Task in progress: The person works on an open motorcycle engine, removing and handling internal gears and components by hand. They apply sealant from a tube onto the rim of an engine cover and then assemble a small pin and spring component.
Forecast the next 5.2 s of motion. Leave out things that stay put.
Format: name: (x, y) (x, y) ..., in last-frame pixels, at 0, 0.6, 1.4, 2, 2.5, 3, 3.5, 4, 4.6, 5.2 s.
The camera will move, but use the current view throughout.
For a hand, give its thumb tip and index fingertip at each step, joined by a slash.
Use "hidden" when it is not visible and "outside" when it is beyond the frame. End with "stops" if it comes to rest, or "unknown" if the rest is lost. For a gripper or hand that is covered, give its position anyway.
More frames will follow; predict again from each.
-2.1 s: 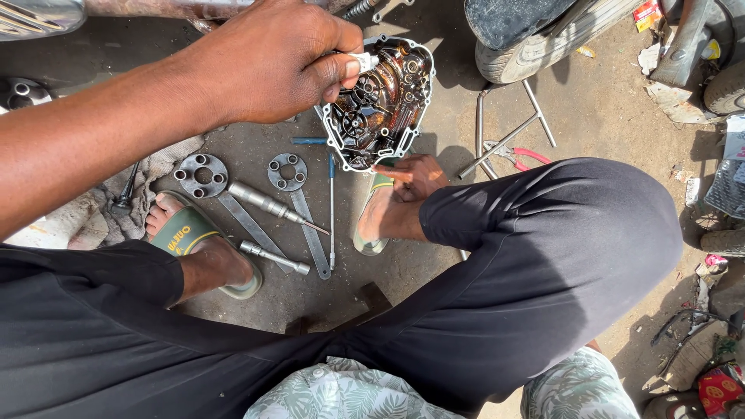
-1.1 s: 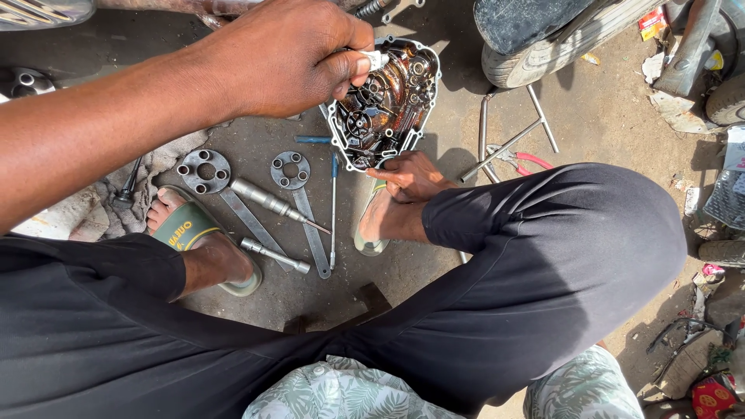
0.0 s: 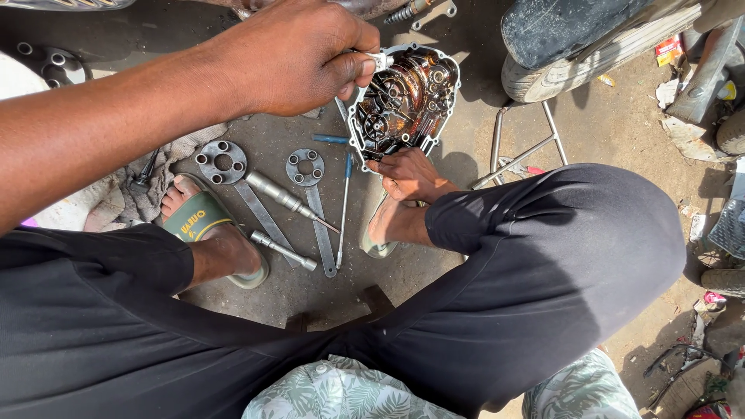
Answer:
small silver sealant tube: (377, 62) (364, 56) (360, 53) (361, 52) (362, 50) (361, 51) (363, 50) (362, 48) (360, 44) (354, 45)
left hand: (370, 67)/(359, 79) (360, 62)/(345, 72) (359, 59)/(340, 71) (359, 58)/(342, 72) (358, 56)/(345, 68) (359, 58)/(343, 71) (359, 56)/(349, 66) (358, 54)/(346, 65) (350, 50)/(342, 61) (347, 49)/(337, 62)
right hand: (388, 177)/(370, 163) (388, 167)/(366, 145) (382, 148)/(354, 122) (386, 150)/(355, 122) (389, 169)/(363, 144) (388, 150)/(358, 124) (389, 162)/(358, 132) (388, 144)/(359, 118) (394, 162)/(367, 130) (396, 166)/(368, 147)

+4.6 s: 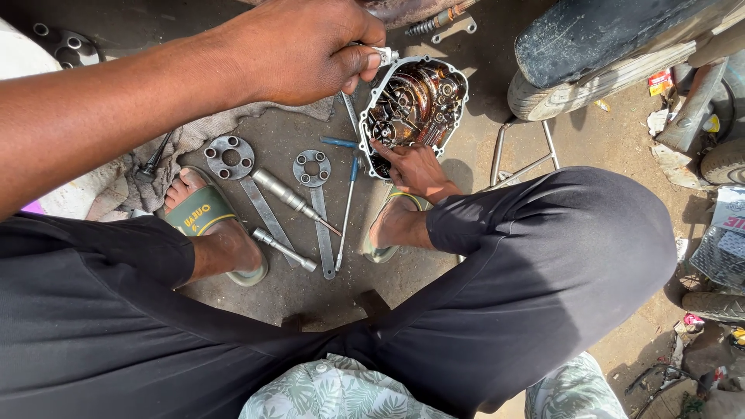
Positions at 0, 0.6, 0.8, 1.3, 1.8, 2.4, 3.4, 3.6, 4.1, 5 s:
small silver sealant tube: (382, 55) (377, 55) (374, 57) (367, 61) (371, 63) (369, 63) (372, 66) (374, 67) (381, 63) (382, 57)
left hand: (372, 59)/(362, 70) (369, 58)/(357, 71) (369, 61)/(351, 74) (365, 66)/(345, 79) (365, 69)/(348, 81) (365, 69)/(346, 82) (366, 69)/(351, 81) (367, 70)/(355, 83) (378, 65)/(363, 81) (379, 64)/(362, 79)
right hand: (398, 171)/(373, 137) (399, 175)/(373, 154) (402, 142)/(383, 113) (399, 123)/(385, 77) (396, 140)/(380, 93) (398, 130)/(382, 87) (409, 110)/(402, 61) (408, 102)/(402, 52) (397, 119)/(392, 85) (417, 100)/(418, 60)

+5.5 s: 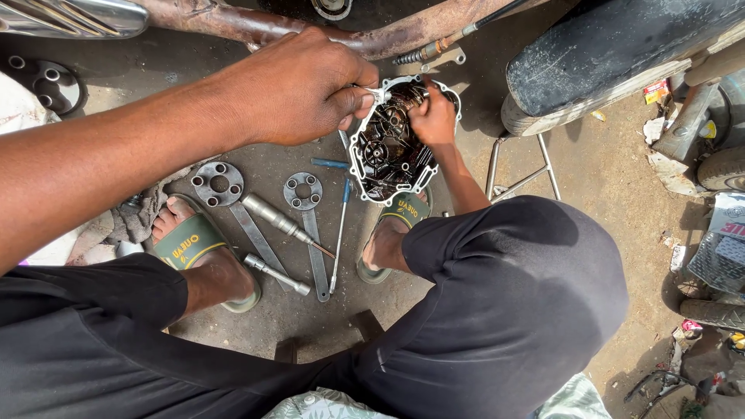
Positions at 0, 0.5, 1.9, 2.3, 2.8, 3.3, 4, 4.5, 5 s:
right hand: (417, 111)/(423, 79) (408, 115)/(418, 82) (434, 116)/(453, 90) (440, 128)/(454, 87) (444, 128)/(450, 81) (451, 128)/(456, 99) (459, 135)/(460, 95) (461, 137)/(465, 100) (466, 151)/(458, 104)

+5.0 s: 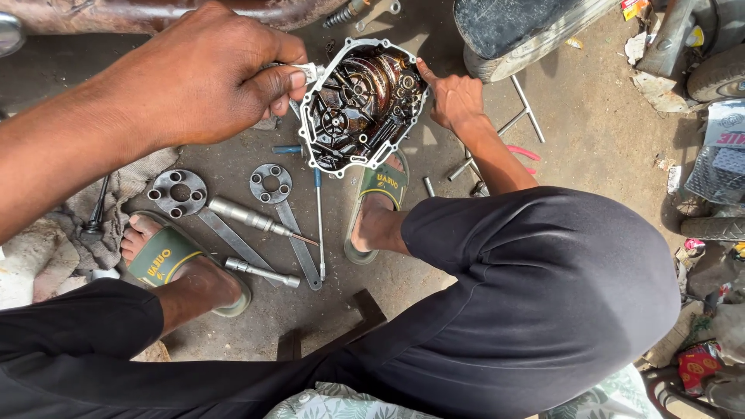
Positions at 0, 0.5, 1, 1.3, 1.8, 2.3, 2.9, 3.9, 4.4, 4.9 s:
small silver sealant tube: (306, 72) (309, 69) (307, 69) (305, 68) (302, 69) (300, 75) (296, 77) stops
left hand: (289, 77)/(293, 84) (294, 77)/(292, 82) (296, 77)/(294, 83) (296, 79)/(294, 82) (291, 77)/(290, 82) (297, 83)/(291, 89) (286, 84)/(286, 87) (287, 84)/(283, 91) stops
right hand: (438, 109)/(420, 59) (436, 129)/(430, 76) (437, 120)/(432, 80) (436, 129)/(426, 93) (433, 126)/(425, 85) (422, 144)/(417, 102) (416, 149)/(419, 117) (405, 164)/(406, 121) (399, 176)/(392, 136) (407, 167)/(406, 125)

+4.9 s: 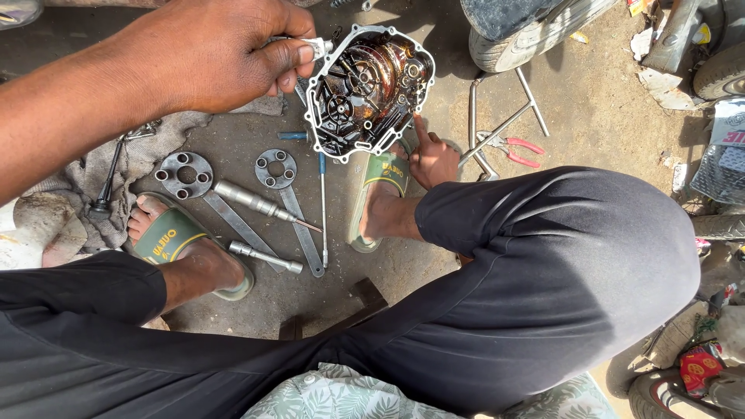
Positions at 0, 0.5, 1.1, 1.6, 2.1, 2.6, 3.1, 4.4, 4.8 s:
small silver sealant tube: (313, 49) (315, 44) (315, 46) (317, 44) (316, 46) (314, 39) (308, 45) (301, 43) (299, 41)
left hand: (308, 54)/(300, 65) (314, 55)/(301, 64) (313, 54)/(301, 66) (314, 53)/(301, 66) (312, 52)/(301, 67) (310, 48)/(298, 63) (301, 46)/(294, 62) stops
right hand: (417, 157)/(418, 115) (404, 169)/(398, 137) (404, 167)/(393, 137) (405, 180)/(387, 157) (406, 176)/(390, 145) (404, 176)/(387, 146) (391, 171)/(365, 144) (367, 171)/(339, 153) (338, 165)/(321, 129)

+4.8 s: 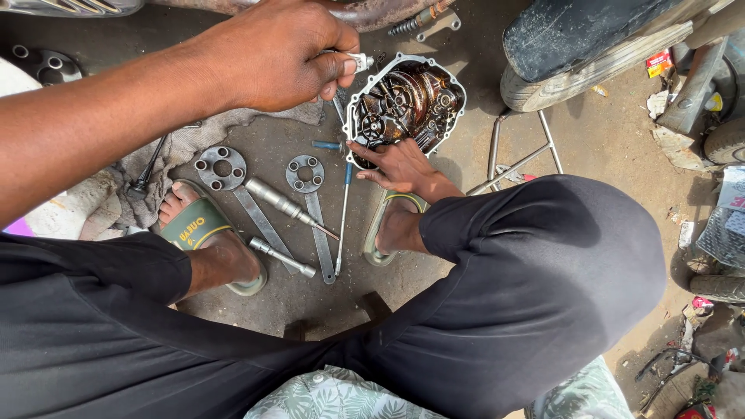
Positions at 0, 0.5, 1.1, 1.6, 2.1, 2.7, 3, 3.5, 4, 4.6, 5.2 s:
small silver sealant tube: (355, 62) (349, 63) (351, 71) (359, 76) (370, 78) (365, 75) (367, 53) (379, 48) (379, 36) (391, 22) (392, 34)
left hand: (352, 66)/(340, 79) (345, 67)/(332, 79) (348, 75)/(333, 89) (355, 78)/(342, 93) (358, 80)/(353, 93) (341, 80)/(367, 84) (356, 61)/(358, 82) (384, 55)/(378, 55) (395, 37)/(371, 47) (391, 27)/(369, 52) (390, 35)/(356, 70)
right hand: (360, 178)/(350, 143) (367, 136)/(358, 105) (386, 106)/(388, 70) (425, 98)/(442, 58) (439, 148)/(457, 120) (481, 156)/(489, 133) (653, 64)/(660, 10) (478, 130)/(418, 23) (468, 121)/(402, 31) (459, 128)/(406, 13) (446, 140)/(400, 25)

